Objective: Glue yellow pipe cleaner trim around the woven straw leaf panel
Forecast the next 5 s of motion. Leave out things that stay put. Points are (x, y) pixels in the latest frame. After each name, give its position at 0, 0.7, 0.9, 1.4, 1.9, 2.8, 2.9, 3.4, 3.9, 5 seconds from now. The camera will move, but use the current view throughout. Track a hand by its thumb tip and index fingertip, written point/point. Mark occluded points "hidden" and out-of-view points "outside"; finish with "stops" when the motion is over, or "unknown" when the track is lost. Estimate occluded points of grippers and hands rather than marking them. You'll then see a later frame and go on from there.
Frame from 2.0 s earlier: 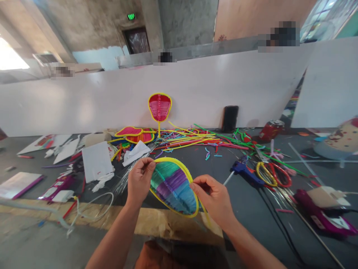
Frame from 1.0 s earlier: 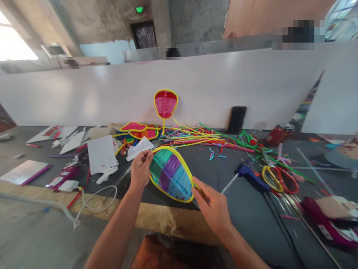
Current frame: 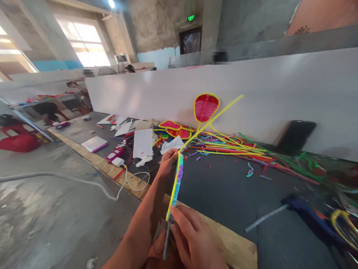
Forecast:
woven green, purple and blue leaf panel: (177, 183) (215, 208) (215, 204) (219, 198) (221, 203) (216, 204) (212, 204) (200, 196) (200, 196) (201, 187)
long yellow pipe cleaner: (210, 122) (272, 212) (266, 205) (266, 199) (274, 204) (274, 205) (270, 203) (235, 190) (234, 190) (223, 188)
left hand: (182, 151)/(180, 156) (228, 177)/(229, 179) (224, 180)/(227, 173) (224, 181)/(225, 182) (230, 182)/(227, 185) (225, 180)/(223, 184) (220, 177)/(219, 182) (199, 163)/(195, 167) (199, 163)/(196, 166) (194, 157)/(190, 160)
right hand: (177, 227)/(168, 208) (233, 181)/(227, 177) (236, 182)/(229, 180) (240, 183)/(233, 180) (240, 184)/(234, 187) (237, 184)/(229, 181) (240, 183)/(232, 179) (231, 187)/(224, 186) (231, 187)/(226, 187) (222, 186)/(223, 194)

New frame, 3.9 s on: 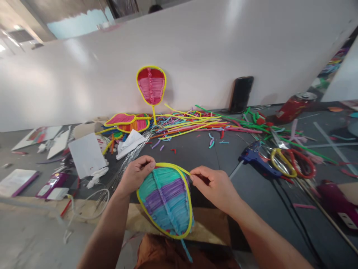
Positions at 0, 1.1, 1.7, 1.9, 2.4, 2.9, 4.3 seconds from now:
woven green, purple and blue leaf panel: (165, 200) (162, 191) (156, 189) (157, 185) (160, 173) (155, 210) (160, 218)
long yellow pipe cleaner: (196, 178) (185, 181) (179, 181) (180, 175) (177, 168) (168, 228) (166, 257)
left hand: (155, 163)/(155, 167) (147, 158)/(146, 162) (136, 160)/(136, 163) (135, 158)/(135, 161) (123, 163)/(128, 161) (117, 218)/(123, 212) (131, 231)/(140, 227)
right hand: (192, 176)/(188, 178) (181, 182)/(187, 186) (178, 191)/(186, 193) (181, 189)/(189, 190) (194, 181)/(193, 185) (194, 217)/(186, 219) (192, 233)/(183, 229)

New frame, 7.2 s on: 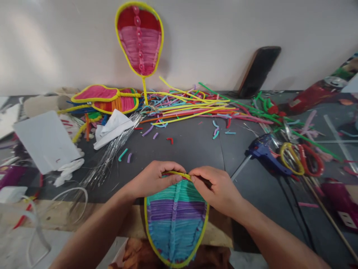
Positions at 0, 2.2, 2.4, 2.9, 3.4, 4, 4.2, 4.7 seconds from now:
woven green, purple and blue leaf panel: (176, 217) (178, 194) stops
long yellow pipe cleaner: (206, 187) (245, 190) (254, 173) (228, 206) (245, 189) (246, 176) (246, 155) (241, 159)
blue hot glue gun: (267, 153) (299, 125) (311, 116) (263, 104) (279, 135) (305, 189) (302, 189) (222, 220)
left hand: (183, 177)/(186, 175) (153, 143)/(159, 140) (148, 142)/(154, 139) (189, 171)/(201, 165) (205, 173)/(203, 168) (213, 164)/(215, 162) (206, 154)/(214, 146) outside
right hand: (194, 177)/(187, 179) (281, 135)/(310, 117) (289, 125)/(316, 107) (247, 119)/(285, 94) unknown

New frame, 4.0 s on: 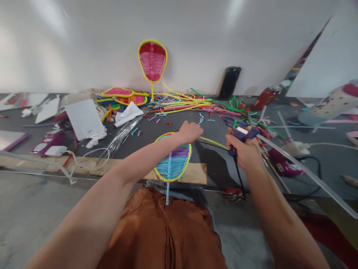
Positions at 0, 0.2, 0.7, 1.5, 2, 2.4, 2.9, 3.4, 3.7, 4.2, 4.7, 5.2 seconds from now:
woven green, purple and blue leaf panel: (172, 158) (172, 158) (172, 158) (171, 157) (166, 136) (179, 129) (178, 129) (171, 127) (169, 134) (168, 152) (172, 152) (172, 152)
long yellow pipe cleaner: (219, 145) (216, 128) (215, 134) (215, 134) (215, 134) (215, 134) (215, 134) (215, 134) (215, 134) (215, 134) (215, 134) (211, 123)
blue hot glue gun: (241, 135) (241, 137) (197, 163) (193, 165) (198, 154) (192, 157) (196, 159) (201, 153) (211, 132) (221, 119) (229, 117) (229, 117)
left hand: (196, 135)/(198, 136) (189, 124)/(195, 120) (164, 196)/(166, 204) (170, 194)/(173, 197) (166, 180)/(165, 186) (170, 173)/(172, 176) (174, 159)/(173, 160) (169, 155)/(169, 157) (166, 159)/(165, 164) (161, 170)/(157, 179) (185, 115)/(191, 113) (185, 112)/(187, 114)
right hand: (227, 134)/(228, 131) (227, 137)/(228, 137) (187, 170)/(192, 166) (183, 171)/(188, 168) (184, 159)/(190, 154) (174, 158)/(181, 151) (179, 156)/(184, 149) (186, 154)/(190, 149) (197, 133)/(200, 131) (214, 114)/(212, 118) (224, 113)/(218, 118) (224, 113)/(217, 118)

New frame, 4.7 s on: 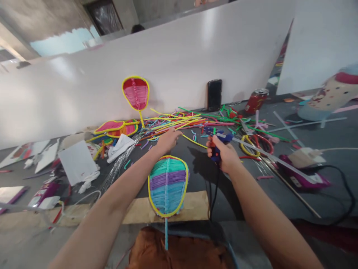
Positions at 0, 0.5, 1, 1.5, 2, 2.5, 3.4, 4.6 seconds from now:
long yellow pipe cleaner: (204, 146) (205, 143) (185, 144) (194, 151) (180, 145) (186, 148) stops
blue hot glue gun: (219, 138) (218, 139) (191, 151) (187, 151) (189, 155) stops
left hand: (176, 139)/(182, 135) (176, 136)/(178, 138) (160, 153)/(163, 153) (161, 154)/(163, 156) (151, 146)/(151, 151) (157, 149)/(157, 153) (157, 149)/(157, 153) (159, 152)/(159, 154)
right hand: (212, 135)/(209, 139) (211, 137)/(207, 141) (184, 154)/(189, 165) (184, 152)/(184, 164) (183, 159)/(184, 159) (182, 161)/(184, 156) stops

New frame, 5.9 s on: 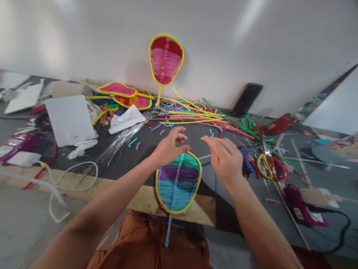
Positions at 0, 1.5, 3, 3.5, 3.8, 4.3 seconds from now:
woven green, purple and blue leaf panel: (178, 180) (175, 193) (175, 190) (175, 191) (174, 192) (171, 184)
long yellow pipe cleaner: (215, 142) (217, 164) (220, 165) (219, 167) (219, 167) (213, 171)
left hand: (191, 148)/(188, 135) (183, 159)/(185, 161) (182, 155)/(180, 146) (186, 153)/(182, 148) (184, 157)/(182, 147) (178, 151)/(176, 142)
right hand: (209, 146)/(198, 140) (190, 161)/(188, 163) (191, 162)/(187, 161) (192, 162)/(188, 162) (190, 162)/(187, 162) (199, 161)/(197, 163)

